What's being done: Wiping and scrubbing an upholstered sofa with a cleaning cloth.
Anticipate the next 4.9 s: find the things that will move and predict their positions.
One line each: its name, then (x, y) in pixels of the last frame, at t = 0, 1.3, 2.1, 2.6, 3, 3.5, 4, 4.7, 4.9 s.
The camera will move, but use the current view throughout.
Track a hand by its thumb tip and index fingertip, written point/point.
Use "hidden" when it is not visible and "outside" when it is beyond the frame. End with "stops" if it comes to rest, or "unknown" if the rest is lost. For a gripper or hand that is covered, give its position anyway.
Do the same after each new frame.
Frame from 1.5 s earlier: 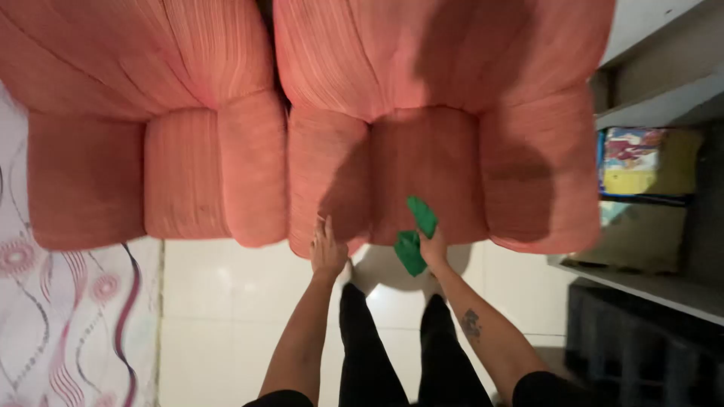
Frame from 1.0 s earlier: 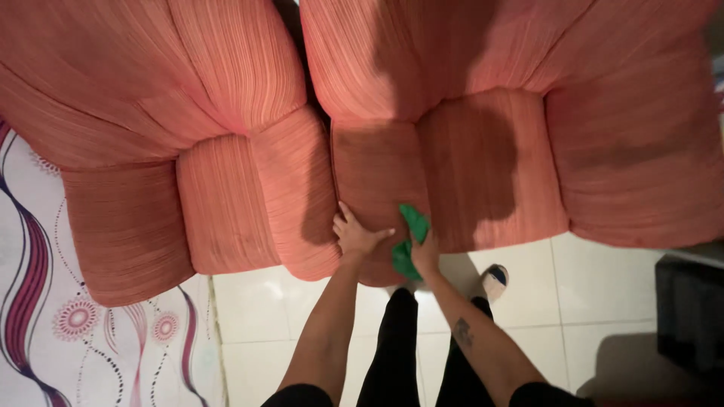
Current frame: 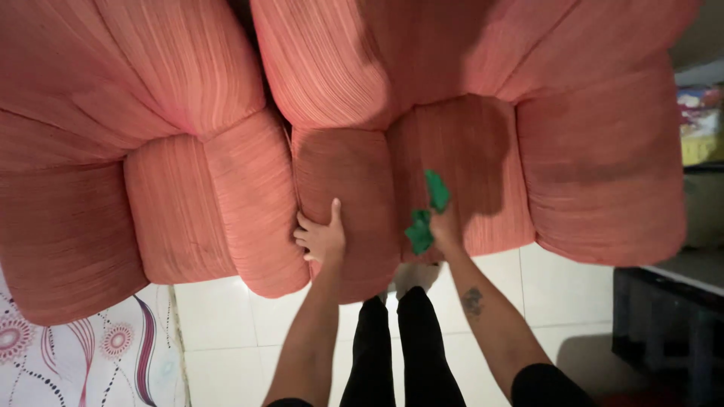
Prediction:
green cleaning cloth: (428, 211) (476, 218) (437, 318) (323, 77) (395, 178) (491, 83) (405, 100) (415, 132) (413, 121)
left hand: (339, 201)/(296, 215) (335, 201)/(294, 210) (332, 202)/(292, 212) (322, 207)/(281, 216) (327, 205)/(288, 214) (322, 212)/(284, 221) (321, 213)/(281, 220) (321, 204)/(282, 212) (316, 205)/(280, 215)
right hand: (431, 208)/(443, 198) (477, 218)/(475, 216) (433, 306)/(431, 302) (317, 99)/(310, 75) (405, 165)/(392, 170) (511, 86)/(511, 77) (401, 108)/(400, 96) (408, 136)/(410, 142) (427, 117)/(426, 111)

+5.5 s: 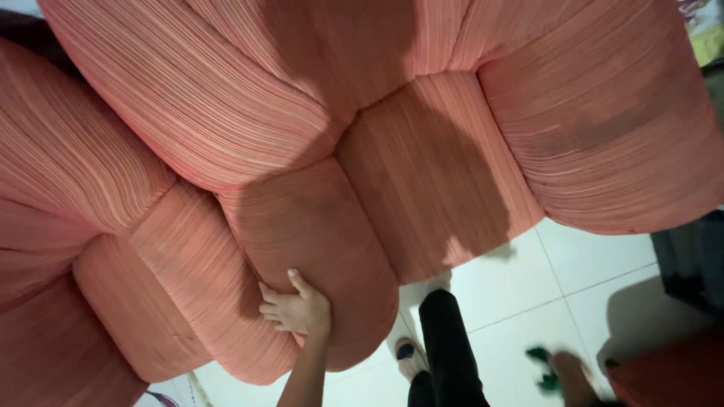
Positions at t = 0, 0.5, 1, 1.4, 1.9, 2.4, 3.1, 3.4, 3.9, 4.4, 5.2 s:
green cleaning cloth: (545, 370) (369, 133) (496, 187) (518, 258) (374, 140) (494, 178) outside outside outside outside (445, 177)
left hand: (290, 265)/(256, 282) (290, 265)/(259, 283) (296, 271)/(262, 291) (302, 261)/(269, 280) (298, 260)/(265, 279) (294, 264)/(262, 282) (288, 202)/(215, 194) (299, 184)/(231, 179) (298, 172)/(234, 169) (294, 164)/(228, 160) (303, 135)/(233, 132)
right hand: (545, 281)/(559, 279) (380, 138)/(376, 129) (503, 201)/(510, 195) (529, 254)/(539, 248) (379, 139)/(377, 132) (493, 194)/(497, 188) outside outside outside (413, 14)/(384, 2) (448, 196)/(417, 192)

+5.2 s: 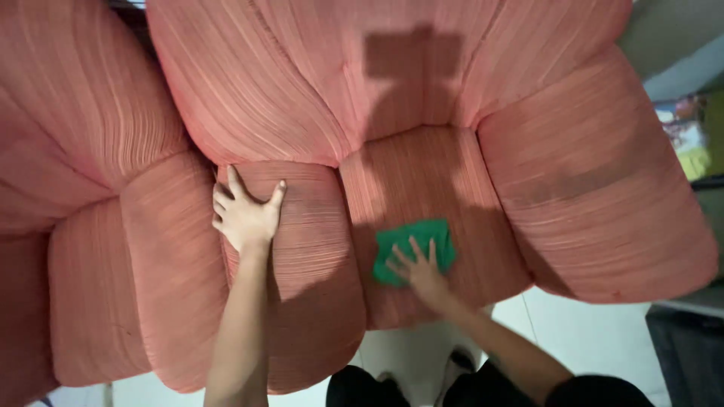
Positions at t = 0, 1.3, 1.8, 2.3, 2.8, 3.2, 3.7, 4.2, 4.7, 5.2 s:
green cleaning cloth: (414, 250) (307, 268) (345, 370) (262, 214) (317, 357) (360, 241) (376, 273) (473, 160) (431, 174) (422, 254)
left hand: (283, 182)/(221, 166) (298, 382)/(269, 363) (291, 383)/(266, 364) (290, 384)/(264, 365) (267, 395)/(257, 378) (262, 336)/(244, 316) (295, 288)/(256, 274) (289, 288)/(251, 272) (298, 294)/(259, 278) (335, 327)/(287, 306)
right hand: (414, 270)/(384, 259) (315, 286)/(270, 287) (365, 387)/(336, 377) (286, 238)/(243, 218) (320, 382)/(298, 382) (367, 251)/(360, 232) (384, 281)/(377, 271) (480, 177)/(488, 164) (402, 174)/(401, 172) (392, 246)/(381, 249)

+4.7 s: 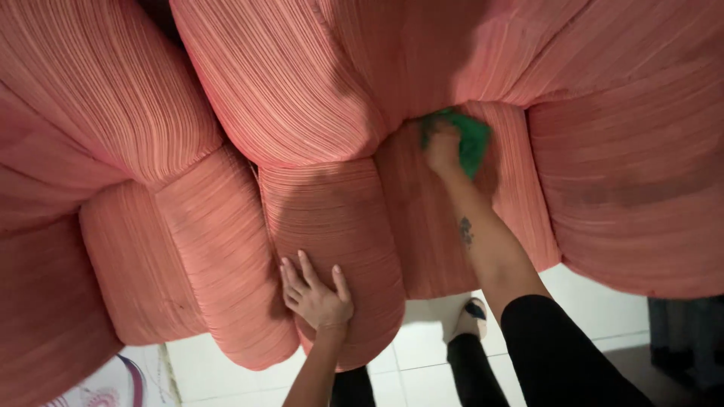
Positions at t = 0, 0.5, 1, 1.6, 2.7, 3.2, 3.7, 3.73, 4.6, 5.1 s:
green cleaning cloth: (462, 139) (455, 224) (473, 329) (454, 403) (580, 377) outside outside outside outside outside
left hand: (336, 266)/(298, 253) (373, 297)/(327, 279) (382, 309)/(333, 286) (313, 325)/(292, 283) (418, 307)/(369, 273) (423, 188)/(362, 171) (373, 94)/(361, 95) (373, 88)/(361, 90) (362, 57)/(348, 61) outside
right hand: (431, 140)/(430, 138) (424, 217)/(412, 219) (440, 319)/(435, 309) outside/(472, 390) (605, 384)/(610, 375) outside outside outside outside outside

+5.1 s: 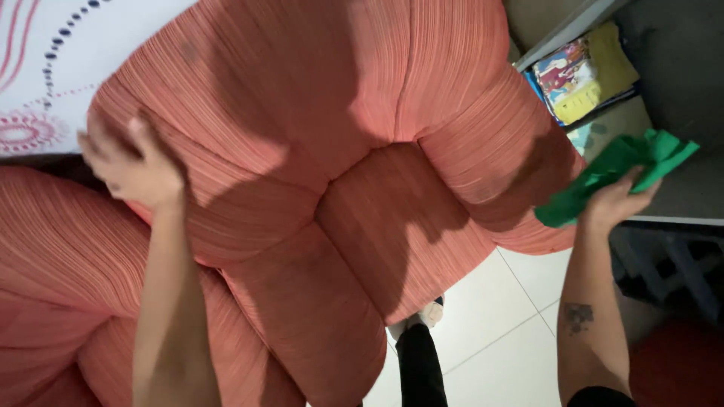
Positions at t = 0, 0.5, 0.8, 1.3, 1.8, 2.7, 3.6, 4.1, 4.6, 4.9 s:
green cleaning cloth: (617, 172) outside outside (441, 111) (292, 56) outside (546, 63) (617, 179) (614, 270) (531, 104)
left hand: (134, 123)/(89, 120) (175, 87)/(127, 70) (177, 88)/(134, 69) (176, 80)/(131, 60) (184, 106)/(142, 81) (179, 97)/(135, 77) (186, 79)/(145, 61) (191, 60)/(152, 42) (287, 279)/(257, 276) (303, 297)/(278, 296)
right hand: (642, 167)/(660, 160) (492, 2)/outside outside (426, 132)/(430, 97) (309, 90)/(301, 74) outside (553, 53)/(558, 43) (615, 182)/(626, 164) (652, 269)/(656, 253) (549, 101)/(579, 67)

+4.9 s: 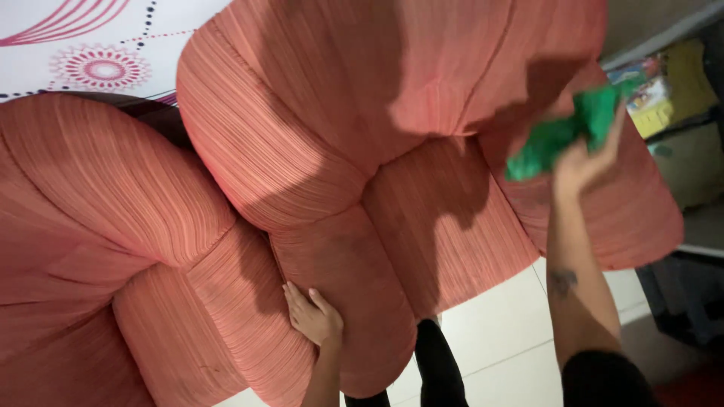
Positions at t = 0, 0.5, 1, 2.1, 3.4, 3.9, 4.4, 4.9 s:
green cleaning cloth: (568, 130) outside (320, 43) (308, 263) (435, 287) (317, 226) (390, 213) (419, 313)
left hand: (313, 288)/(287, 283) (311, 294)/(287, 286) (309, 292)/(284, 284) (295, 380)/(283, 360) (318, 333)/(296, 319) (315, 336)/(291, 323) stops
right hand: (588, 130)/(624, 101) outside (301, 52)/(268, 10) (312, 303)/(290, 296) (446, 292)/(446, 281) (317, 238)/(305, 229) (393, 209)/(386, 205) (425, 309)/(420, 308)

